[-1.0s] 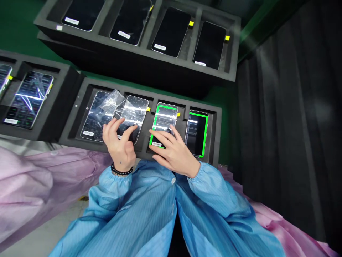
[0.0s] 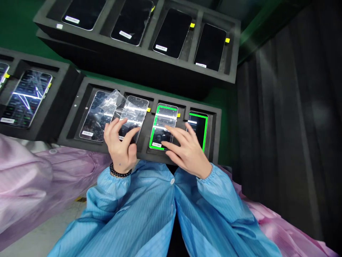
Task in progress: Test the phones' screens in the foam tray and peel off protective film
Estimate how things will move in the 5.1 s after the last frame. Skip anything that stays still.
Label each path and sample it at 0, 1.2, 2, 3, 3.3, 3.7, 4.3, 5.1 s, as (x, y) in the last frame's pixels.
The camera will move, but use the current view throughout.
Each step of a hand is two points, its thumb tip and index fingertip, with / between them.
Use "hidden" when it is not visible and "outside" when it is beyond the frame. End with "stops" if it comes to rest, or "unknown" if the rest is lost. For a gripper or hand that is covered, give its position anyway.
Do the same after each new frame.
left hand: (135, 148)/(142, 129) (158, 172)/(169, 151) (159, 173)/(170, 153) (163, 171)/(173, 152) (165, 160)/(173, 145) (166, 139)/(175, 129) (173, 123)/(179, 112) (175, 121)/(179, 111)
right hand: (167, 151)/(163, 145) (205, 165)/(197, 161) (192, 164)/(186, 158) (190, 162)/(185, 156) (188, 154)/(184, 147) (191, 135)/(187, 130) (193, 120)/(189, 115) (194, 121)/(191, 112)

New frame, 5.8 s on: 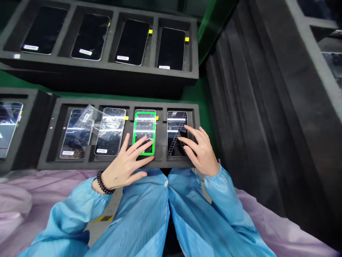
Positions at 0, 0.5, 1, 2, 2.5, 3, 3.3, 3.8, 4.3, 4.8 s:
left hand: (147, 173)/(155, 157) (135, 156)/(145, 138) (129, 144)/(134, 132) (141, 121)/(144, 109) (130, 118)/(135, 111) stops
right hand: (185, 145)/(178, 138) (185, 145)/(178, 138) (187, 143)/(180, 137) (189, 126)/(186, 119) (185, 128)/(182, 121) (178, 150)/(173, 144) (174, 161)/(168, 158) (170, 118)/(168, 113) (174, 132)/(172, 124) (183, 151)/(179, 141)

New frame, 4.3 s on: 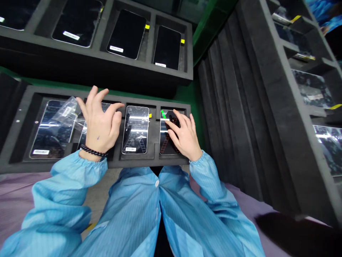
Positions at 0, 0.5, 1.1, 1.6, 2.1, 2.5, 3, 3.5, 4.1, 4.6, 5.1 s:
left hand: (120, 113)/(126, 108) (120, 114)/(126, 108) (121, 114)/(126, 107) (120, 114)/(125, 108) (120, 114)/(126, 110) (122, 115)/(127, 110) (106, 75)/(109, 67) (113, 83)/(116, 82) (111, 82)/(114, 83) stops
right hand: (168, 130)/(165, 122) (176, 148)/(172, 139) (186, 142)/(181, 136) (180, 119)/(177, 115) (174, 136)/(170, 131) (167, 156)/(162, 150) (168, 144)/(161, 140) (149, 115)/(147, 109) (140, 133)/(137, 127) (126, 158)/(125, 150) (131, 113)/(129, 109)

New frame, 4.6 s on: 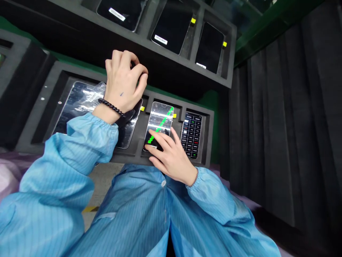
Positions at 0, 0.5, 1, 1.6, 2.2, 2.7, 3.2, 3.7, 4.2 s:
crinkled clear protective film: (94, 98) (94, 98) (94, 98) (94, 98) (94, 98) (96, 100) (112, 117) (186, 156) (203, 153)
left hand: (150, 76)/(149, 78) (151, 76)/(149, 79) (148, 75)/(150, 78) (147, 75)/(149, 78) (145, 75)/(147, 78) (108, 93)/(99, 83) (115, 109)/(113, 113) (186, 156)/(175, 138) (194, 185)/(202, 184)
right hand: (149, 157)/(146, 148) (160, 112)/(156, 107) (158, 115)/(154, 109) (164, 141)/(159, 132) (168, 165)/(162, 154) (193, 162)/(186, 150) (198, 166)/(191, 155) (215, 160)/(212, 167) (233, 163)/(212, 148)

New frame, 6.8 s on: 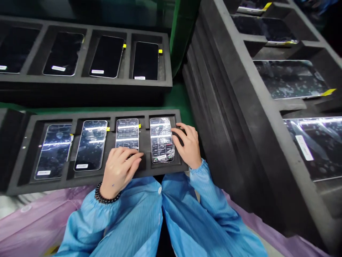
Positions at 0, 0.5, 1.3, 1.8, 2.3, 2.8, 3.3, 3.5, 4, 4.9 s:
left hand: (138, 158)/(144, 156) (135, 138)/(136, 124) (114, 182)/(112, 160) (116, 185)/(117, 161) (119, 182)/(120, 159) (120, 182)/(120, 159) (120, 182)/(120, 160) (119, 183)/(114, 159) (118, 183)/(114, 159) (110, 180)/(120, 159)
right hand: (173, 136)/(169, 131) (170, 133)/(168, 120) (163, 165)/(157, 157) (161, 169)/(154, 154) (160, 169)/(155, 157) (161, 170)/(155, 156) (160, 170)/(155, 158) (160, 170)/(155, 156) (161, 170)/(157, 153) (164, 170)/(159, 152)

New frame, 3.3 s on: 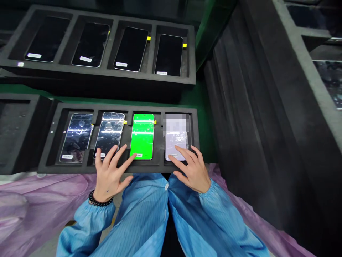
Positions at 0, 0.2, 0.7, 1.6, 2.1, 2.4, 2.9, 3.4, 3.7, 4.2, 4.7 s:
smartphone: (142, 136) (142, 136) (142, 136) (142, 136) (142, 136) (142, 136) (151, 137) (146, 135) (156, 166) (165, 177) (163, 174)
clear protective film with yellow tab: (142, 136) (142, 136) (142, 136) (142, 136) (142, 136) (142, 136) (151, 137) (146, 135) (156, 166) (165, 177) (165, 178)
left hand: (134, 176)/(136, 154) (133, 177)/(131, 153) (132, 176)/(131, 153) (126, 173)/(136, 153) (128, 151)/(128, 136) (142, 134)/(143, 133) (147, 136)/(145, 133) (143, 134)/(141, 126) (146, 165)/(147, 152) (149, 177)/(150, 161) (149, 174)/(151, 154)
right hand: (173, 169)/(168, 157) (173, 170)/(169, 155) (175, 170)/(172, 152) (178, 170)/(175, 151) (178, 169)/(176, 151) (182, 166)/(179, 150) (184, 164)/(178, 152) (188, 162)/(179, 155) (188, 150)/(186, 152) (189, 228)/(186, 207) (189, 221)/(184, 200)

